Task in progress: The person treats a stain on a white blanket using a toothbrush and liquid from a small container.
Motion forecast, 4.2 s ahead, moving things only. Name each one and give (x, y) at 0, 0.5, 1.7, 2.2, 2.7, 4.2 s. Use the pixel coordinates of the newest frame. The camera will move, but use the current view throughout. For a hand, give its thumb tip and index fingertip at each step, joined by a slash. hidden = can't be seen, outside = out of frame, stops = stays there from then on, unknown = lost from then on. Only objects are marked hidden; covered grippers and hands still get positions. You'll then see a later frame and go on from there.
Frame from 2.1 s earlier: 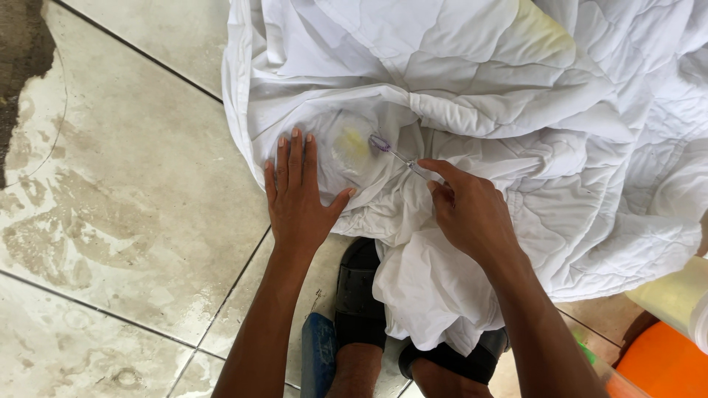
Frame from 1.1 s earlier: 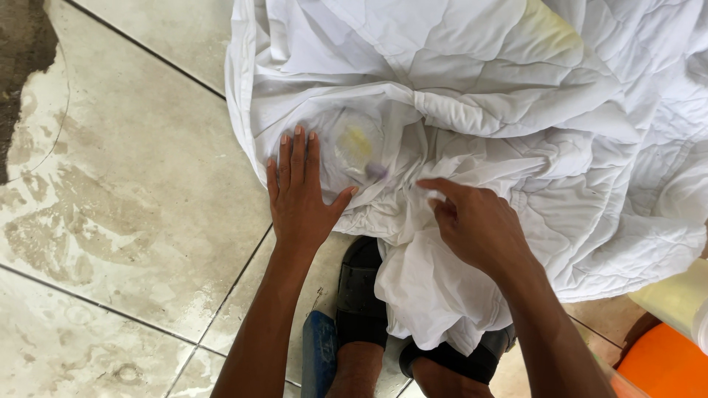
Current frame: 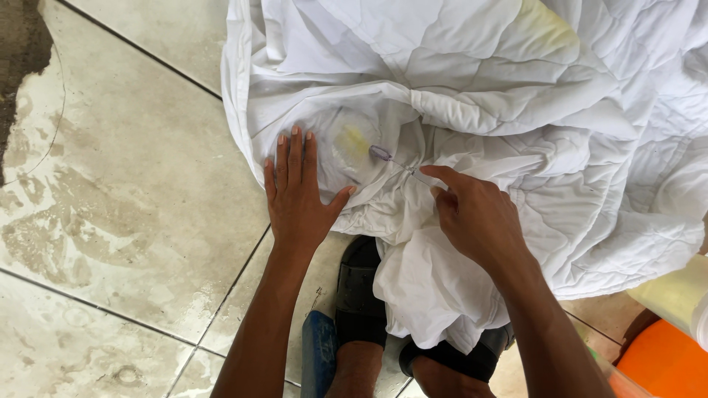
clear toothbrush with purple head: (417, 172) (420, 175) (414, 157) (411, 157) (407, 154) (402, 148)
right hand: (439, 201)/(418, 179) (440, 200)/(421, 180) (431, 186)/(412, 164) (427, 184)/(409, 160) (423, 180)/(406, 159) (419, 176)/(401, 151)

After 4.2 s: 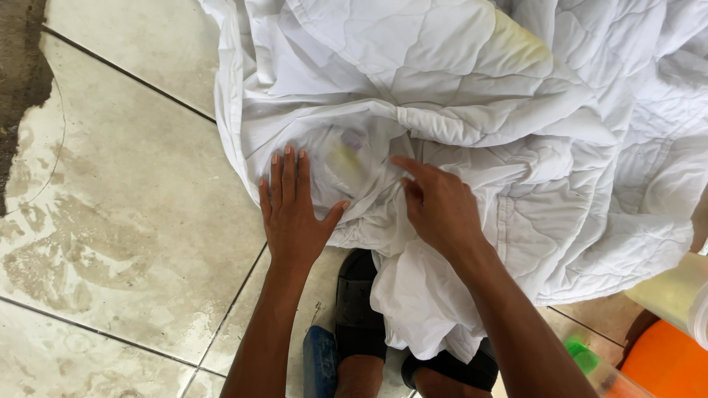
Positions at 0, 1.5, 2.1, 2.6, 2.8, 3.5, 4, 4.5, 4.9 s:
clear toothbrush with purple head: (392, 163) (386, 163) (388, 173) (397, 180) (405, 174) (543, 248) outside outside outside
left hand: (348, 205)/(304, 154) (347, 204)/(304, 153) (347, 204)/(303, 153) (348, 204)/(303, 153) (346, 204)/(301, 155) (447, 268)/(447, 237) outside outside outside
right hand: (409, 189)/(391, 165) (403, 187)/(386, 165) (407, 199)/(386, 178) (416, 206)/(397, 185) (415, 205)/(397, 184) (577, 276)/(547, 246) outside outside outside

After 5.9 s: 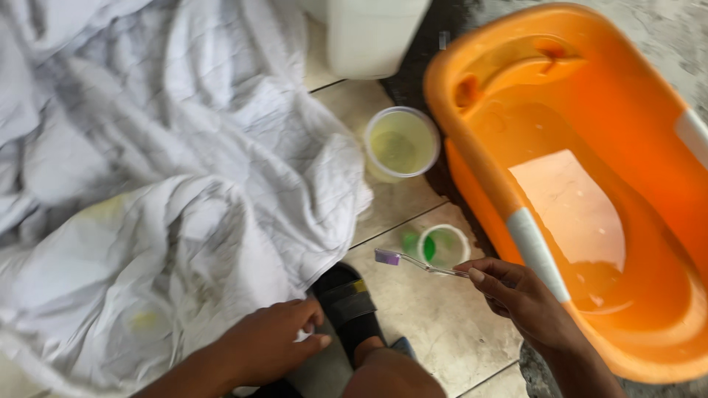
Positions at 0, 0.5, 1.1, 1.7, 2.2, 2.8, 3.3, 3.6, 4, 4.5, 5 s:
clear toothbrush with purple head: (436, 270) (127, 317) (138, 304) (133, 309) (140, 325) (159, 320) (177, 290) (288, 232) (408, 180) (428, 167) (444, 167)
left hand: (325, 339)/(313, 329) outside/(138, 396) (162, 357)/(146, 351) (186, 350)/(160, 348) (185, 351)/(159, 349) (182, 355)/(161, 351) (130, 348)/(128, 349) (194, 285)/(188, 295) (324, 242)/(327, 210) (382, 220)/(387, 182) (381, 222)/(386, 184)
right hand: (469, 273)/(450, 274) (140, 300)/(148, 303) (145, 298)/(145, 296) (146, 307)/(138, 303) (154, 320)/(147, 321) (168, 320)/(165, 317) (190, 280)/(192, 285) (311, 228)/(302, 231) (429, 186)/(420, 186) (441, 178)/(441, 171) (468, 176)/(453, 181)

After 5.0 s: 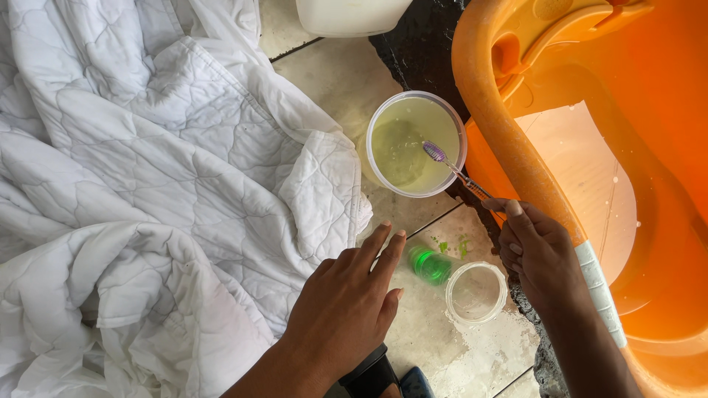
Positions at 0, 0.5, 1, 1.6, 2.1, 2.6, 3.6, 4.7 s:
clear toothbrush with purple head: (473, 187) (478, 203) outside outside outside outside outside outside
left hand: (397, 292)/(401, 235) (308, 362)/(316, 295) outside outside outside outside outside outside
right hand: (512, 206)/(486, 205) (511, 219)/(505, 244) (210, 390)/outside outside outside outside outside outside

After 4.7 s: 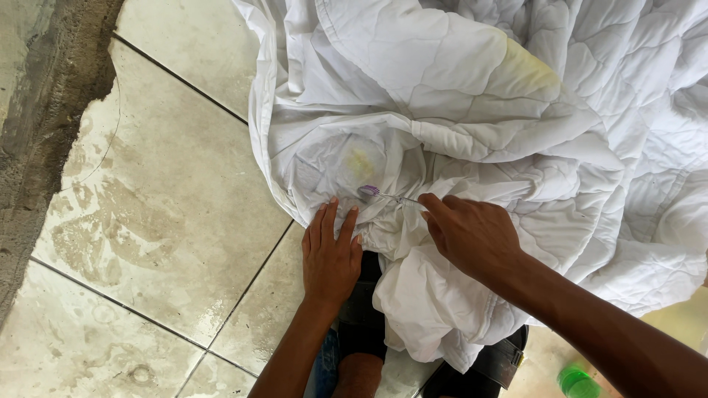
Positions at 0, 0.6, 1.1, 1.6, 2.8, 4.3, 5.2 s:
clear toothbrush with purple head: (412, 201) (411, 176) (408, 166) (405, 163) (400, 163) (422, 191) (404, 221)
right hand: (435, 217)/(424, 205) (435, 195)/(416, 176) (433, 187)/(408, 168) (431, 185)/(406, 168) (425, 184)/(399, 166) (446, 205)/(434, 199) (415, 235)/(404, 218)

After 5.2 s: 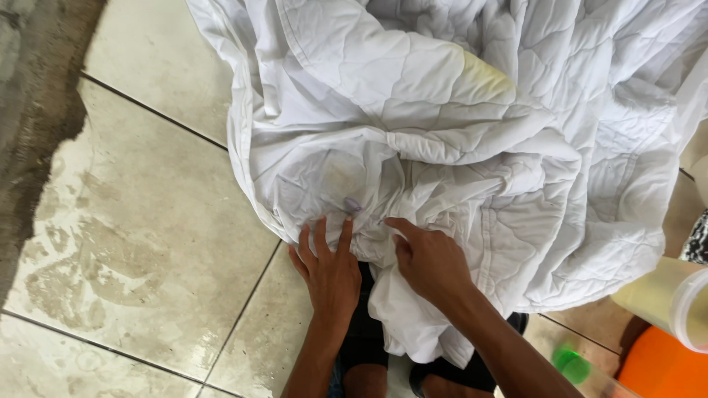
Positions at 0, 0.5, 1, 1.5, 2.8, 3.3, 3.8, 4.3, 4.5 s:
clear toothbrush with purple head: (388, 226) (388, 222) (389, 219) (391, 220) (382, 205) (376, 195) (377, 194) (377, 183) (370, 192)
left hand: (343, 248)/(344, 216) (347, 245)/(355, 221) (341, 248)/(332, 227) (327, 236)/(316, 216) (343, 218)/(306, 173) (341, 220)/(304, 176) (332, 224)/(313, 191) stops
right hand: (400, 238)/(387, 223) (406, 237)/(393, 222) (411, 232)/(396, 217) (415, 230)/(396, 215) (401, 220)/(384, 201) (398, 209)/(380, 191) (394, 207)/(380, 190) (395, 200)/(378, 181) (390, 204)/(372, 184)

